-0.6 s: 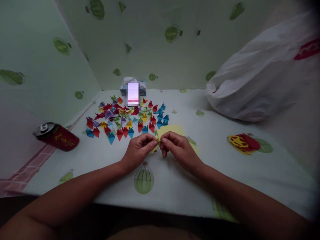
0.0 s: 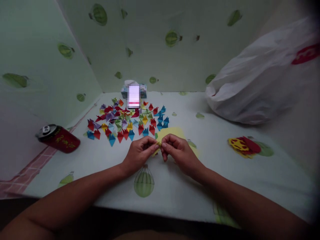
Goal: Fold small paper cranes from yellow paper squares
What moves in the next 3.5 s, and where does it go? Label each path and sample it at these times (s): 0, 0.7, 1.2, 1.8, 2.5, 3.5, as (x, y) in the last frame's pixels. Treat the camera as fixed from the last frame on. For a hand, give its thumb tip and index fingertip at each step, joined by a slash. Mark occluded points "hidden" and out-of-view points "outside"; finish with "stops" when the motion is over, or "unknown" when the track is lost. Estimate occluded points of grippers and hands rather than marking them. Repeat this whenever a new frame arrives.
small yellow paper crane: (158, 145) (155, 137) (132, 132) (132, 121) hidden hidden
yellow paper square: (171, 132) (171, 132) (171, 132) (171, 132) (171, 137) (173, 144)
left hand: (160, 146)/(157, 147) (154, 140)/(153, 140) (131, 134)/(132, 135) (129, 121)/(129, 122) (133, 124)/(134, 125) (171, 154)/(169, 135)
right hand: (160, 143)/(164, 147) (162, 143)/(163, 145) (164, 139)/(165, 141) (165, 141)/(165, 144) (180, 126)/(179, 127) (180, 148)/(179, 136)

